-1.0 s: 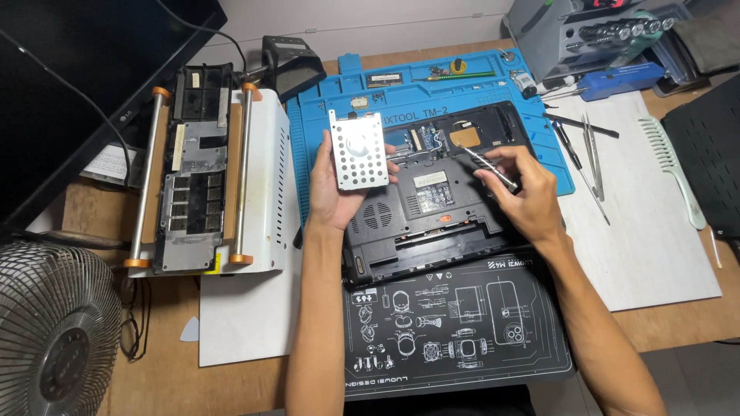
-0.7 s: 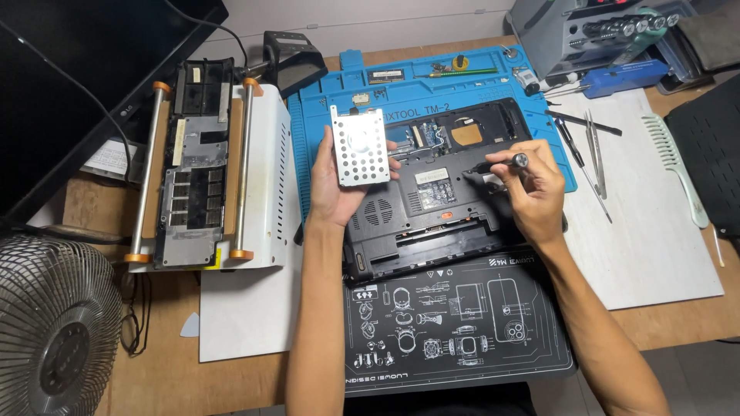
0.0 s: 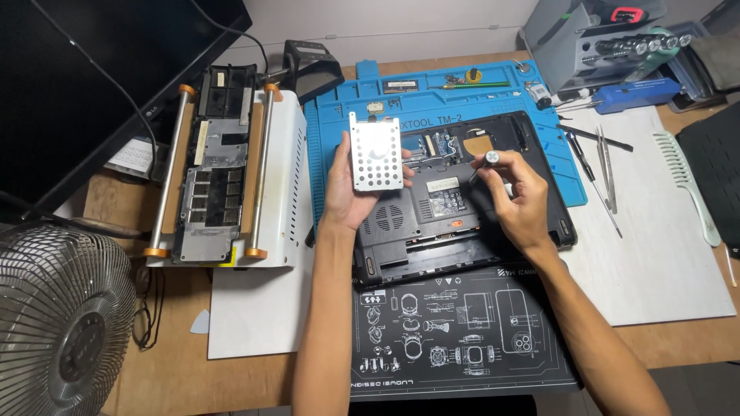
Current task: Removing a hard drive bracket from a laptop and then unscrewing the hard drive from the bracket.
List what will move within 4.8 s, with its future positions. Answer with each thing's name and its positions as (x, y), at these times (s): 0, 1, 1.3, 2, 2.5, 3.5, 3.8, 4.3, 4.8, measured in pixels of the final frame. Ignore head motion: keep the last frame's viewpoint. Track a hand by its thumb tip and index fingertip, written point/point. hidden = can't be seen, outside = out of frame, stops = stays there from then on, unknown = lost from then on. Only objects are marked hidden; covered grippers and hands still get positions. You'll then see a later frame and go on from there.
perforated metal hard drive bracket: (377, 154) (378, 154) (377, 155) (377, 154) (374, 149) (366, 144) (364, 144) (364, 102) (387, 90)
hard drive with green circuit board: hidden hidden hidden hidden hidden hidden hidden (350, 152) (346, 130)
left hand: (342, 133)/(392, 137) (345, 132)/(392, 135) (345, 132)/(393, 135) (345, 133)/(391, 135) (338, 134)/(376, 128) (332, 137)/(369, 129) (328, 134)/(368, 126) (356, 145)/(352, 126) (353, 140)/(341, 118)
right hand: (483, 167)/(478, 159) (486, 169)/(486, 165) (484, 172)/(492, 157) (451, 205)/(455, 191) (365, 173)/(387, 139) (353, 176)/(375, 120) (353, 176)/(373, 121) (350, 131)/(373, 90) (393, 106)/(386, 76)

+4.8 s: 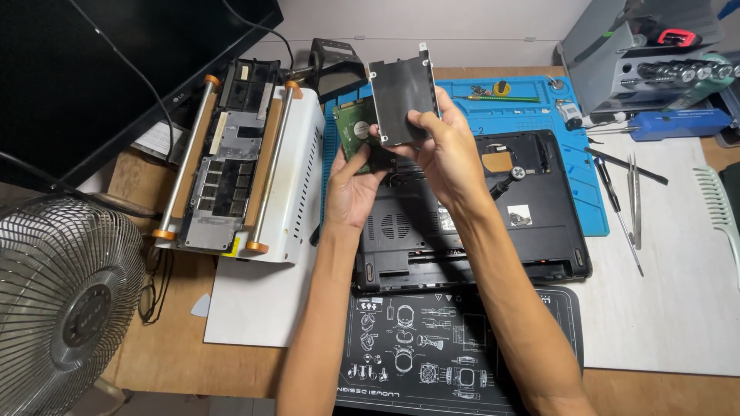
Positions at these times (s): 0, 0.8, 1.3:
perforated metal hard drive bracket: (405, 99) (409, 126) (393, 159)
hard drive with green circuit board: (362, 134) (379, 130) (379, 133)
right hand: (409, 116)/(405, 85) (423, 91)/(403, 102) (385, 122)/(384, 121)

